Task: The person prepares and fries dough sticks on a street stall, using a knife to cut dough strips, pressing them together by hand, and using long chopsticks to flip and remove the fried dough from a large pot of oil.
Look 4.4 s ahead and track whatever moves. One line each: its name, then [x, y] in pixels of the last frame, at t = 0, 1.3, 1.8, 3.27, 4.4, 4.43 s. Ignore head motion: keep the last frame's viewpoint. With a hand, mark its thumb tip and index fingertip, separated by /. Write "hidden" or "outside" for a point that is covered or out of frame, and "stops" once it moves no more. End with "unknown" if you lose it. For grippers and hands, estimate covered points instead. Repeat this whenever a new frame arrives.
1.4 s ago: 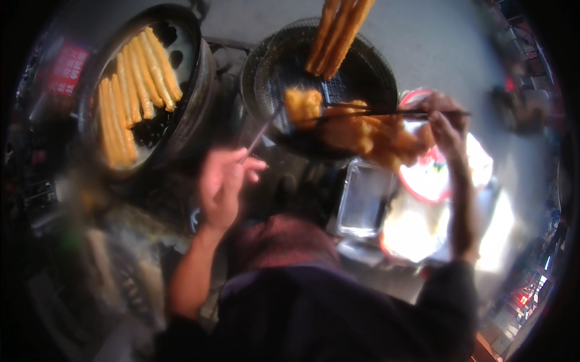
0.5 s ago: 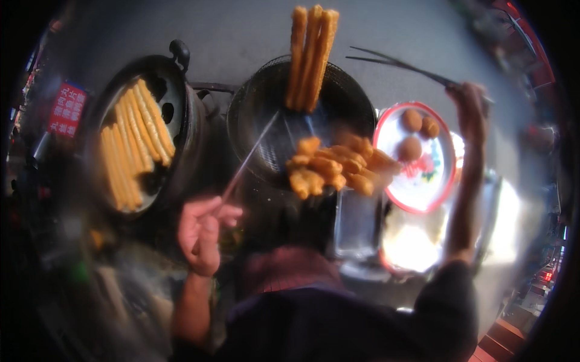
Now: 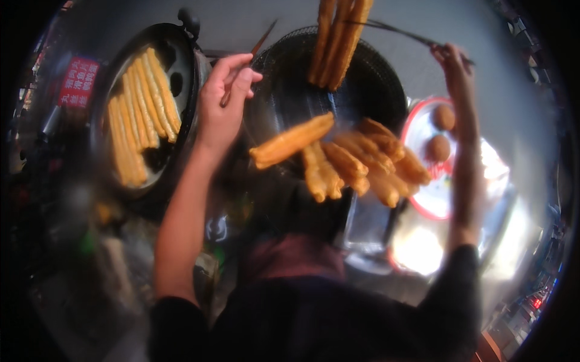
long dark chopsticks: [410, 36] [434, 58] [446, 63] [432, 133] [150, 160] [139, 182]
long brown chopstick: [256, 49] [278, 142] [268, 129] [261, 159] [123, 198] [128, 204]
bunch of fried dough sticks: [339, 41] [339, 41] [339, 41] [333, 121] [324, 155] [324, 155]
fried dough stick: [292, 140] [291, 156] [281, 157] stops
left hand: [251, 75]/[253, 65] [289, 182]/[290, 154] [275, 189]/[266, 146] [248, 166]/[260, 156] [137, 221]/[136, 208] [133, 220]/[132, 208]
right hand: [453, 51]/[446, 46] [476, 90]/[470, 81] [487, 96]/[480, 87] [467, 131]/[458, 124] [312, 171]/[274, 122] [227, 180]/[205, 140]

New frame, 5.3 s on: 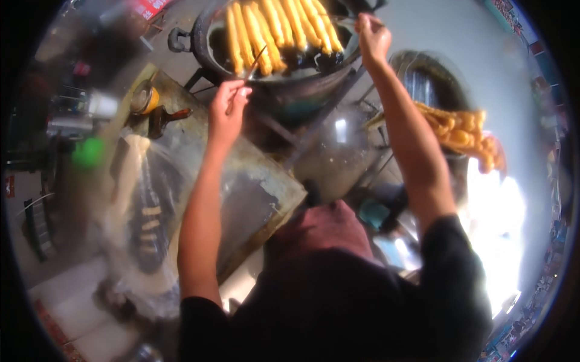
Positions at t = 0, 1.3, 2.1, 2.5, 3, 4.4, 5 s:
long dark chopsticks: [349, 18] [184, 142] [184, 142] [184, 142] [184, 142] [184, 142] [179, 135]
long brown chopstick: [255, 66] [172, 140] stops
golden dough stick: [323, 23] [318, 1] stops
left hand: [243, 90]/[243, 82] [184, 161]/[179, 151] [258, 235]/[256, 222] [254, 246]/[250, 231] [256, 247]/[255, 238] [266, 231]/[266, 220] [266, 228]/[264, 217]
right hand: [362, 17]/[362, 16] [208, 146]/[199, 140] [312, 140]/[310, 144] [299, 128]/[299, 130] [299, 126]/[300, 129] [353, 155]/[351, 157] [199, 149]/[192, 148]

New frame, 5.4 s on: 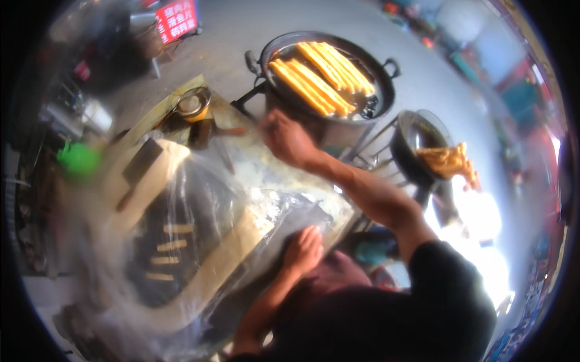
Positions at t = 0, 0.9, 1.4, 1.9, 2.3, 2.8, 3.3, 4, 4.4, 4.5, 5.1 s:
long dark chopsticks: [263, 122] [385, 76] hidden hidden hidden hidden hidden [365, 78] hidden hidden hidden
golden dough stick: [352, 68] [347, 70] [346, 78] [348, 82] [351, 81] [350, 76] [352, 70] [349, 68] [360, 74] [354, 73] [354, 73]
left hand: [320, 245]/[321, 234] [315, 248]/[318, 237] [300, 259]/[293, 247] [271, 269]/[258, 258] [273, 268]/[258, 254] [276, 266]/[267, 253] stops
right hand: [264, 137]/[266, 137] [390, 77]/[389, 76] [387, 84]/[386, 82] [389, 81]/[388, 83] [389, 85]/[387, 87] [383, 87]/[382, 85] [378, 75]/[377, 76] [377, 79]/[374, 80] [369, 84]/[366, 82] [370, 81]/[367, 78] [358, 80]/[356, 80]

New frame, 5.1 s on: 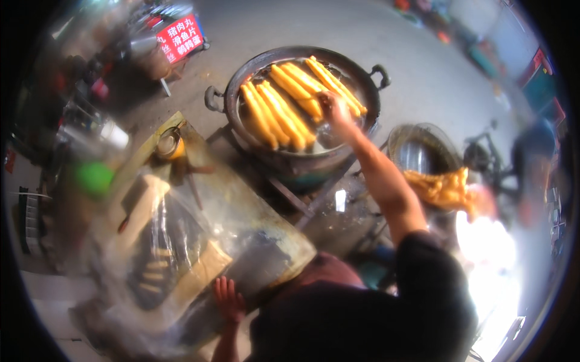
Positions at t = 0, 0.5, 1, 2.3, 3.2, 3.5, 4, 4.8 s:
long dark chopsticks: hidden [309, 103] hidden [295, 122] [350, 97] [348, 118] [341, 161] hidden
golden dough stick: [286, 114] [286, 114] [290, 104] [278, 105] stops
left hand: [239, 294]/[231, 282] [239, 293]/[231, 282] [238, 294]/[231, 282] [239, 293]/[231, 282] [240, 293]/[232, 282] [241, 293]/[233, 281] [242, 293]/[234, 282] [271, 262]/[267, 252]
right hand: [319, 101]/[317, 101] [320, 101]/[320, 100] [303, 117]/[305, 116] [307, 124]/[303, 119] [365, 97]/[365, 96] [369, 112]/[368, 108] [344, 183]/[339, 174] [318, 188]/[324, 174]

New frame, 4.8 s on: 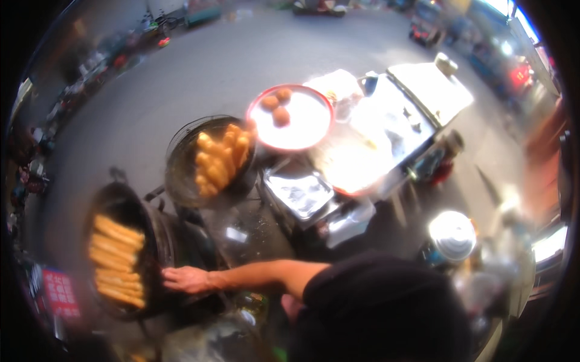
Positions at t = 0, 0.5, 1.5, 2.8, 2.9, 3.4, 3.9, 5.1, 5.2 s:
long dark chopsticks: hidden hidden hidden [159, 272] [159, 272] [133, 251] [122, 234] [124, 242] [122, 245]
long brown chopstick: hidden hidden hidden outside outside outside [100, 322] [124, 311] [127, 315]
golden dough stick: [119, 231] [119, 231] [119, 231] [119, 231] [119, 231] [119, 231] [119, 231] [117, 243] [114, 244]
left hand: [242, 345]/[232, 344] [227, 309]/[219, 306] [211, 319]/[206, 317] outside [188, 361]/outside outside [98, 315]/[105, 315] [126, 308]/[126, 309] [130, 311]/[131, 311]
right hand: [180, 292]/[169, 284] [169, 293]/[168, 289] [178, 293]/[173, 287] [180, 277]/[169, 280] [180, 277]/[169, 280] [143, 249]/[136, 250] [126, 226]/[123, 224] [131, 234]/[130, 233] [130, 241]/[128, 240]

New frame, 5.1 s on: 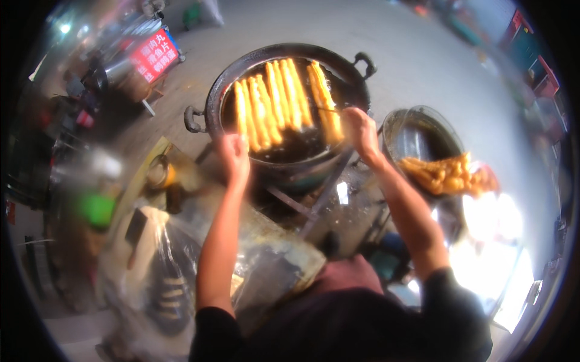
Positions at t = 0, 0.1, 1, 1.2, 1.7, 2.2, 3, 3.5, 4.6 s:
long dark chopsticks: [330, 110] [327, 109] [305, 101] [307, 102] [295, 107] [282, 107] [272, 118] [291, 111] [330, 103]
long brown chopstick: [236, 138] [235, 144] [271, 141] [273, 145] [249, 152] [239, 160] [235, 148] [240, 147] [230, 146]
golden dough stick: [324, 101] [324, 99] [319, 86] [319, 86] [319, 86] [319, 86] [319, 86] [319, 86] [319, 91]
left hand: [240, 137]/[237, 138] [242, 145]/[240, 144] [283, 145]/[279, 143] [283, 151]/[280, 149] [258, 157]/[257, 154] [248, 164]/[246, 165] [244, 150]/[245, 151] [248, 150]/[247, 151] [235, 150]/[233, 149]
right hand: [346, 115]/[345, 113] [339, 118]/[338, 115] [315, 110]/[312, 106] [317, 105]/[314, 102] [305, 111]/[304, 110] [296, 106]/[297, 105] [287, 120]/[282, 116] [307, 118]/[306, 114] [343, 109]/[341, 105]

